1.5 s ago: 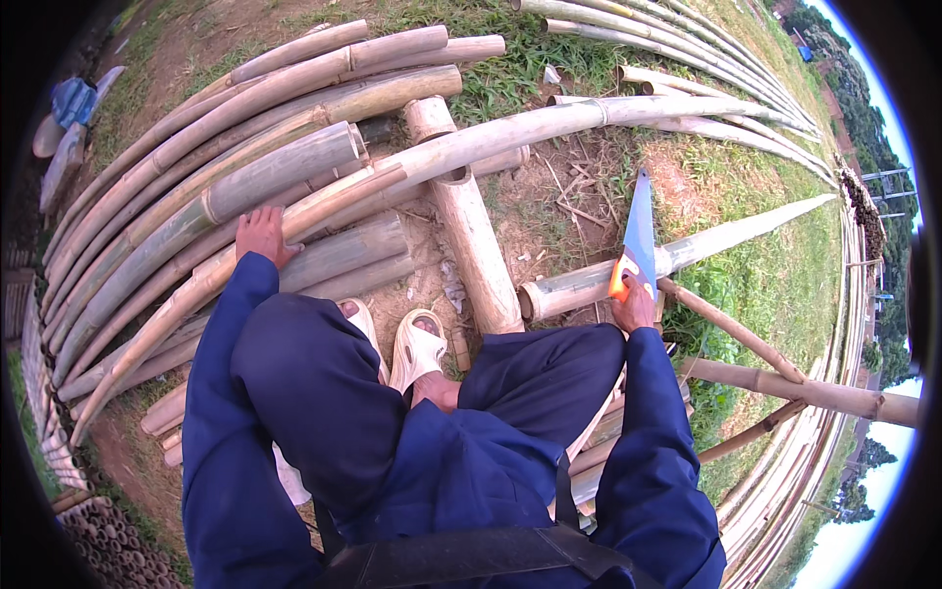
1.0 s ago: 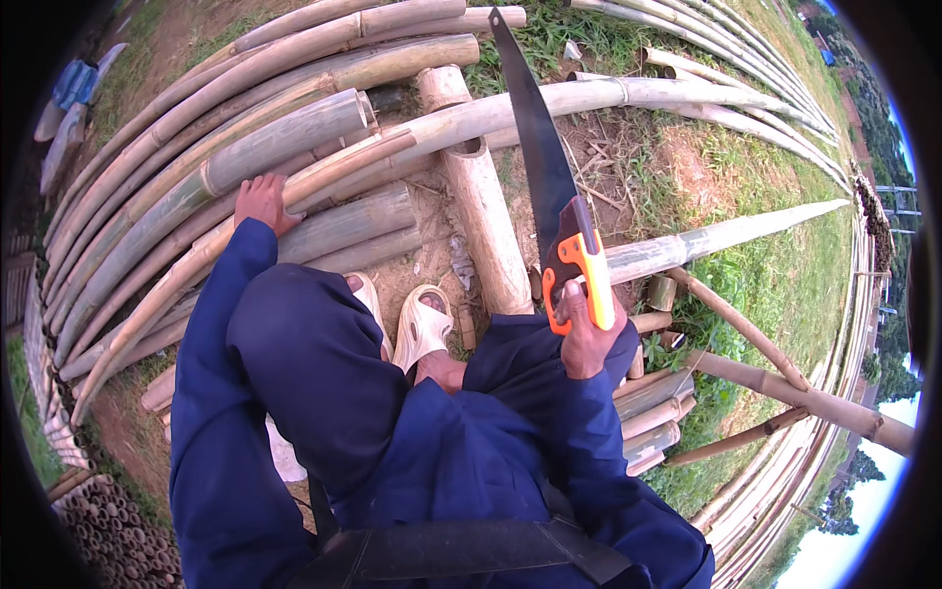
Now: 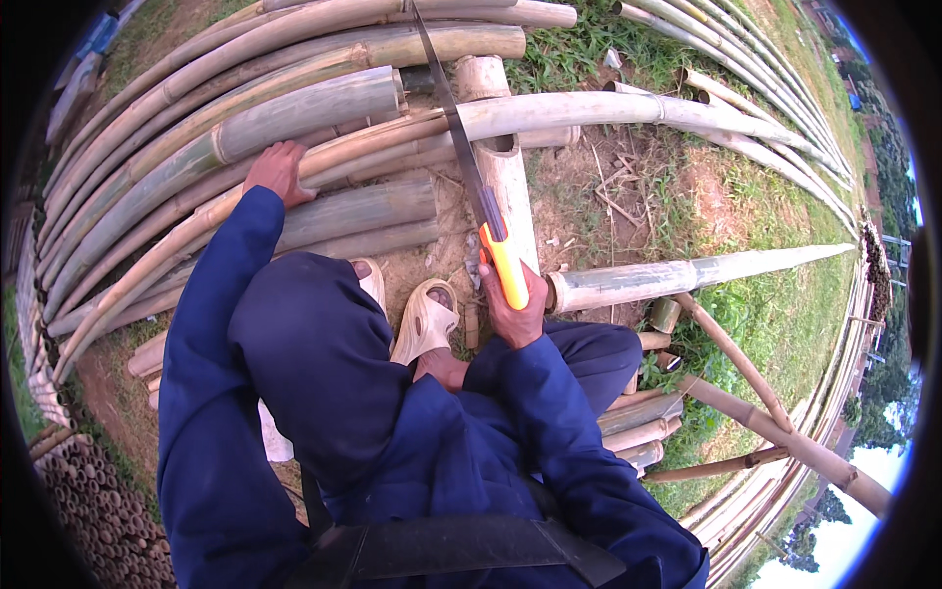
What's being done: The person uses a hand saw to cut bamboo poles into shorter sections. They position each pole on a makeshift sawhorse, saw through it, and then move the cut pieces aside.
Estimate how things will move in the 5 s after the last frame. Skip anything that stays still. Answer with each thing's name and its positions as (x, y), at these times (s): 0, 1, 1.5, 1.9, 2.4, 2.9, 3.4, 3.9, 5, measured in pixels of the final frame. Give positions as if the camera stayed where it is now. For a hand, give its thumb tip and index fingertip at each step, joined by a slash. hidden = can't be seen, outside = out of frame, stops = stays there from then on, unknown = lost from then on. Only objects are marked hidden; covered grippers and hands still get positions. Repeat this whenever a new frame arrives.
hand saw with orange handle: (469, 165) (482, 222) (485, 247) (470, 190) (460, 140) (460, 133) (463, 127) (466, 121) (457, 131)
thin split bamboo strip: (272, 180) (276, 176) (274, 178) (273, 175) (272, 183) (261, 234) (231, 280) (216, 332) (182, 350)
left hand: (307, 193)/(302, 150) (309, 194)/(302, 150) (308, 192)/(301, 147) (307, 191)/(300, 147) (317, 196)/(308, 141) (332, 236)/(312, 199) (297, 261)/(278, 244) (327, 308)/(322, 296) (306, 150)/(290, 139)
right hand: (480, 267)/(487, 257) (489, 338)/(494, 320) (494, 359)/(499, 339) (478, 306)/(481, 304) (463, 236)/(467, 237) (465, 235)/(469, 235) (477, 228)/(479, 221) (489, 218)/(494, 226) (467, 234)/(471, 225)

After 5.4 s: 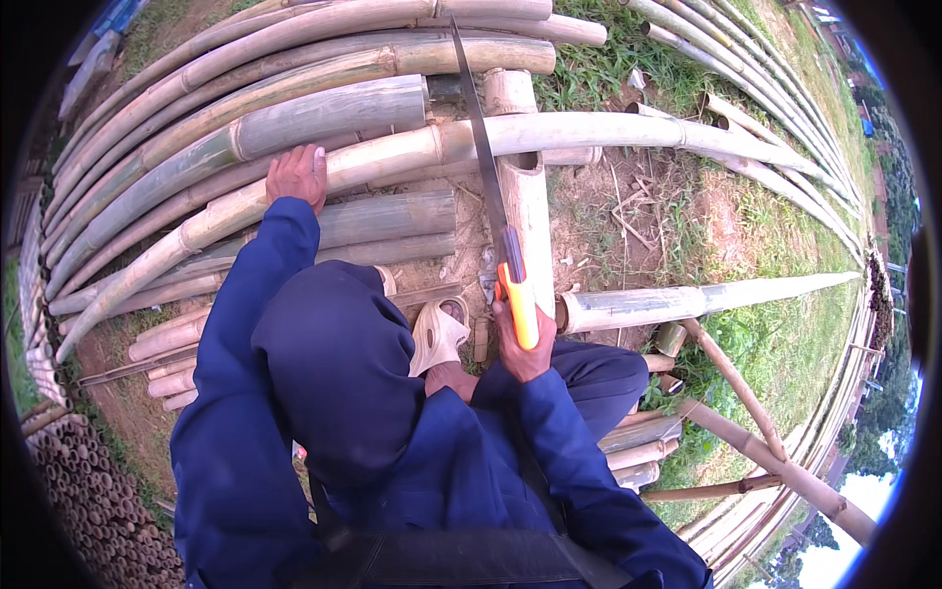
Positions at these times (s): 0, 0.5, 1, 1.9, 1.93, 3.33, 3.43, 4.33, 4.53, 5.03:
hand saw with orange handle: (490, 188) (492, 215) (496, 232) (499, 242) (498, 260) (499, 254) (497, 217) (497, 243) (483, 172) (484, 168)
right hand: (497, 301)/(500, 296) (500, 339)/(503, 338) (498, 357)/(503, 353) (502, 356)/(507, 341) (504, 370)/(509, 352) (508, 378)/(513, 358) (501, 341)/(505, 340) (500, 356)/(504, 355) (489, 296)/(494, 304) (487, 288)/(494, 302)

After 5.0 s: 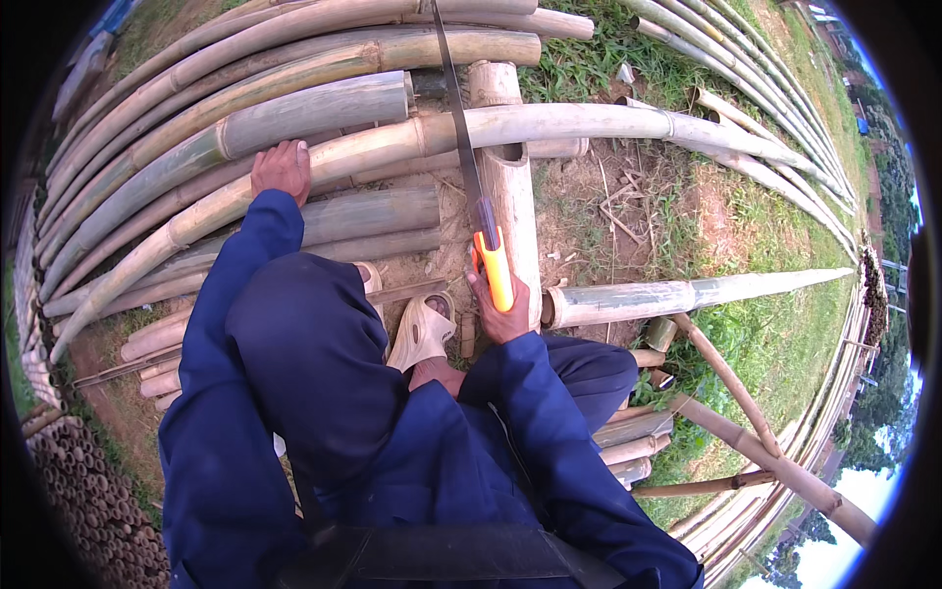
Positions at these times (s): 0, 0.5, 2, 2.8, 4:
hand saw with orange handle: (468, 162) (468, 176) (471, 183) (492, 244) (494, 244)
long pale bamboo pole: (496, 125) (492, 124) (495, 123) (510, 177) (506, 166)
left hand: (303, 143)/(299, 144) (301, 147)/(297, 147) (318, 174)/(302, 147) (306, 229)/(305, 208) (316, 245)/(310, 191)
right hand: (472, 283)/(480, 297) (471, 303)/(476, 307) (479, 304)/(484, 298) (505, 376)/(508, 362) (508, 371)/(514, 370)

